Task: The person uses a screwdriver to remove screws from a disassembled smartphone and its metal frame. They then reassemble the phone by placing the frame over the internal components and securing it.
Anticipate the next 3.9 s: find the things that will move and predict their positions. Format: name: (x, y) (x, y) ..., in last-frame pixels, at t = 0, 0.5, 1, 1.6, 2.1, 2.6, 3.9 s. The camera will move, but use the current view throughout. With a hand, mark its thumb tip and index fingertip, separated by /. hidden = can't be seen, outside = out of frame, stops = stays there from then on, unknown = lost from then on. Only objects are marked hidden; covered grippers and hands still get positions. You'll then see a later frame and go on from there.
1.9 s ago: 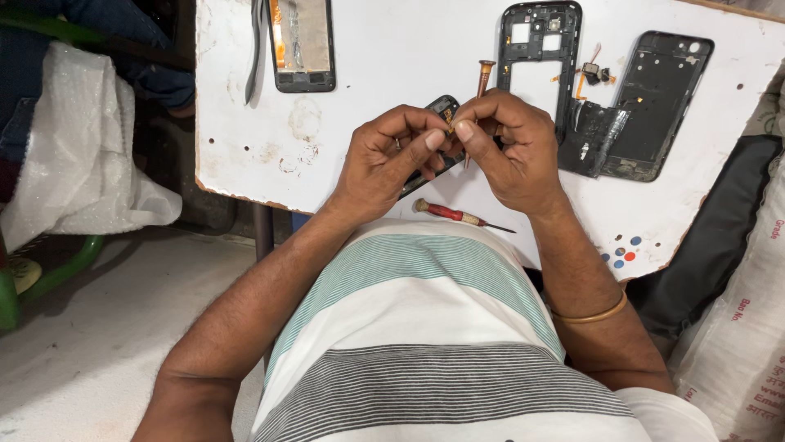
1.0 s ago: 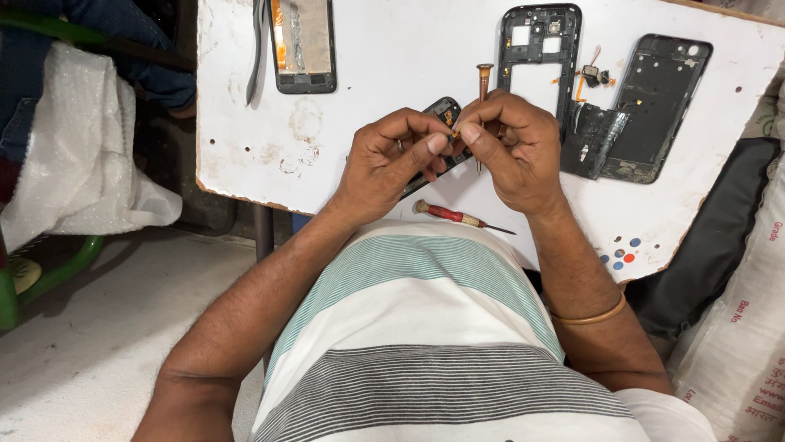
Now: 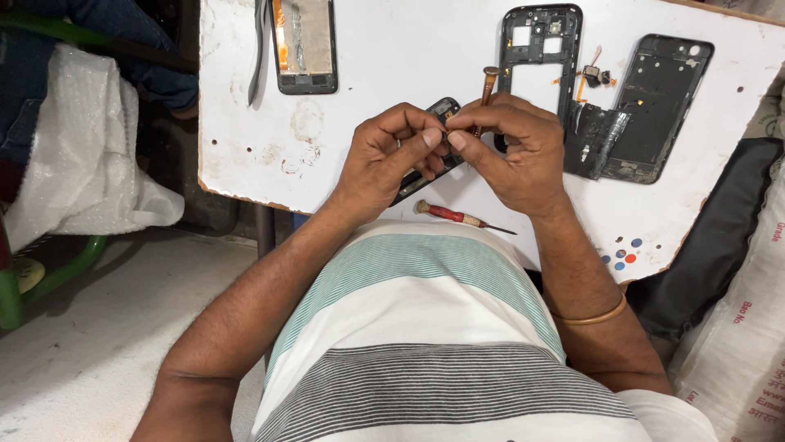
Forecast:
right hand: (453, 136)/(457, 120) (455, 131)/(459, 127) (466, 127)/(459, 128) (485, 115)/(474, 117) (460, 125)/(465, 122) (459, 131)/(462, 126) (450, 135)/(458, 127)

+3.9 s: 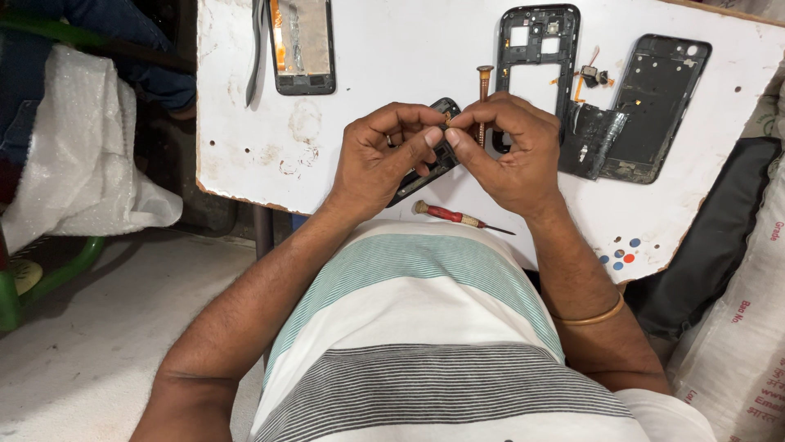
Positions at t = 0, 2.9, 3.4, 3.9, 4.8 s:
copper-brown precision screwdriver: (482, 120) (477, 144) (489, 118) (496, 120) (467, 133)
tiny phone component with flex cable: (444, 128) (444, 144) (455, 124) (462, 126) (436, 144)
right hand: (450, 131)/(458, 123) (452, 153)/(456, 141) (462, 129)/(466, 120) (468, 132)/(471, 123) (443, 150)/(445, 142)

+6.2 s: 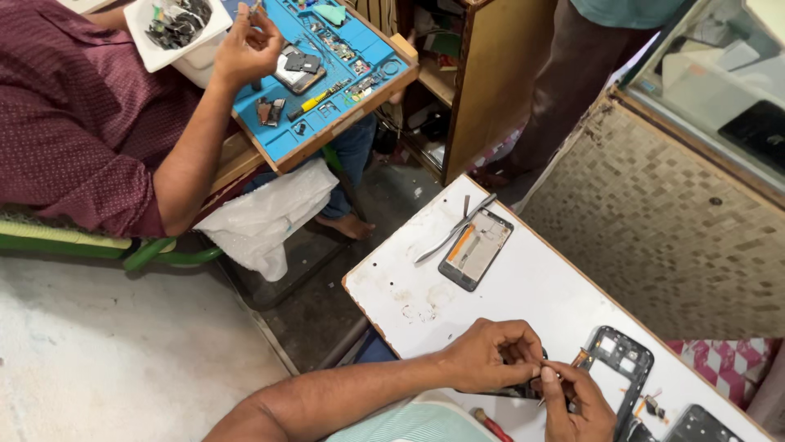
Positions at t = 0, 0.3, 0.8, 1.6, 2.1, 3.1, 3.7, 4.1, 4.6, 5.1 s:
tiny phone component with flex cable: (542, 366) (544, 369) (544, 372) (560, 379) (547, 369) (554, 369) (544, 353) (543, 358) (549, 370) (548, 372)
left hand: (534, 368)/(534, 359) (534, 379)/(530, 369) (535, 381)/(528, 373) (545, 388)/(556, 372) (535, 374)/(536, 362) (538, 370)/(545, 364) (533, 356)/(537, 348) (534, 359)/(540, 352) (540, 375)/(541, 369) (539, 377)/(539, 370)
right hand: (549, 369)/(547, 366) (551, 374)/(546, 371) (554, 377)/(546, 372) (568, 378)/(556, 371) (552, 376)/(557, 361) (561, 372)/(555, 366) (551, 360)/(549, 349) (544, 365)/(549, 357) (547, 371)/(553, 365) (550, 374)/(556, 370)

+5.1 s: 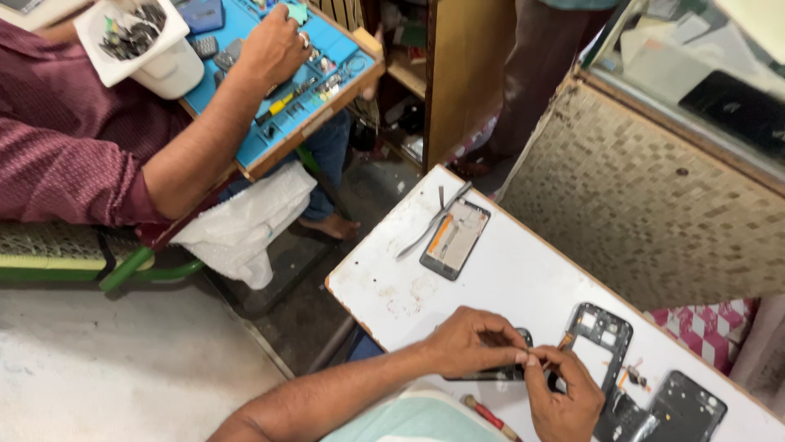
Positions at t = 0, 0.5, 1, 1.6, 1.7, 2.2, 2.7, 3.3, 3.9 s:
tiny phone component with flex cable: (529, 352) (526, 358) (525, 354) (528, 354) (528, 353) (529, 354) (527, 356) (516, 334) (518, 340)
left hand: (520, 358)/(520, 352) (519, 360)/(516, 352) (519, 355)/(518, 350) (523, 357)/(523, 350) (522, 355)/(523, 349) (523, 355)/(523, 349) (521, 353)/(522, 349) (507, 334)/(509, 327) (506, 339)/(511, 325)

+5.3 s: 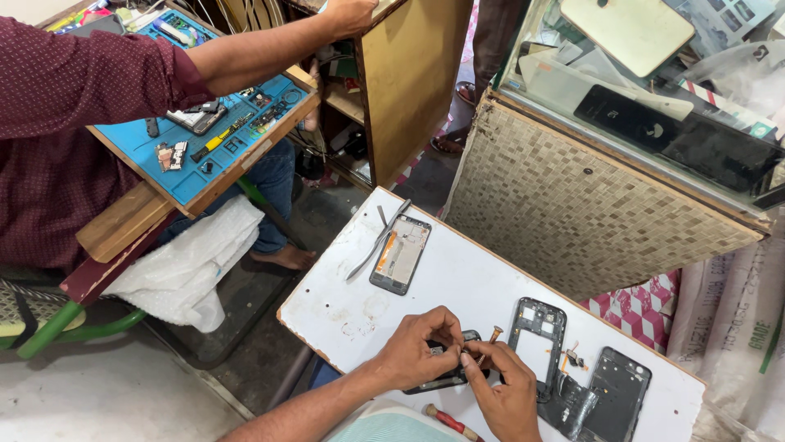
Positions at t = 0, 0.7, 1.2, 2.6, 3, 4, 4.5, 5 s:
copper-brown precision screwdriver: (483, 355) (487, 356) (484, 357) (492, 354) (491, 351) (521, 340) stops
tiny phone component with flex cable: (464, 350) (466, 349) (464, 351) (470, 346) (467, 346) (509, 327) stops
left hand: (458, 350)/(455, 339) (462, 350)/(459, 337) (460, 351)/(453, 338) (342, 244)/(337, 259) (332, 251)/(324, 271) (331, 242)/(328, 257) stops
right hand: (466, 358)/(469, 346) (469, 356)/(472, 346) (466, 359)/(469, 349) (473, 354)/(478, 345) (473, 353)/(476, 344) (512, 335)/(511, 328) stops

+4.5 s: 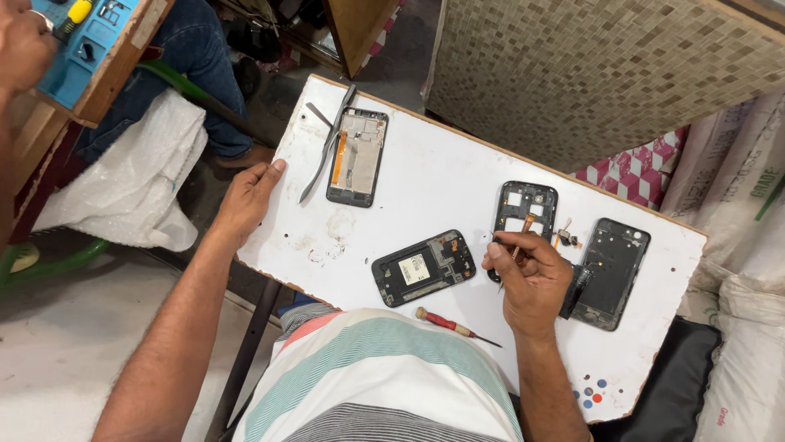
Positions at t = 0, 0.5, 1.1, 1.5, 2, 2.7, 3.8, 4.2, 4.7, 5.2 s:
copper-brown precision screwdriver: (515, 252) (516, 254) (519, 249) (508, 256) (491, 261) (476, 263) (478, 260) (474, 263) (469, 263) (467, 264)
tiny phone component with flex cable: (494, 239) (497, 240) (502, 241) (480, 244) (458, 251) (448, 260) (450, 261) (451, 266) (444, 268) (442, 267)
left hand: (281, 162)/(288, 183) (280, 161)/(289, 179) (278, 158)/(286, 176) (270, 163)/(262, 158) (425, 267)/(428, 235) (440, 266)/(439, 260) (440, 271)/(445, 257) (443, 276)/(448, 265) (438, 276)/(442, 268) (430, 271)/(435, 261)
right hand: (495, 249)/(499, 235) (499, 251)/(501, 239) (507, 249)/(505, 244) (481, 255)/(486, 244) (461, 261)/(467, 246) (456, 266)/(457, 247) (455, 268)/(456, 254) (454, 269)/(457, 259) (451, 271)/(453, 260) (450, 274)/(448, 259)

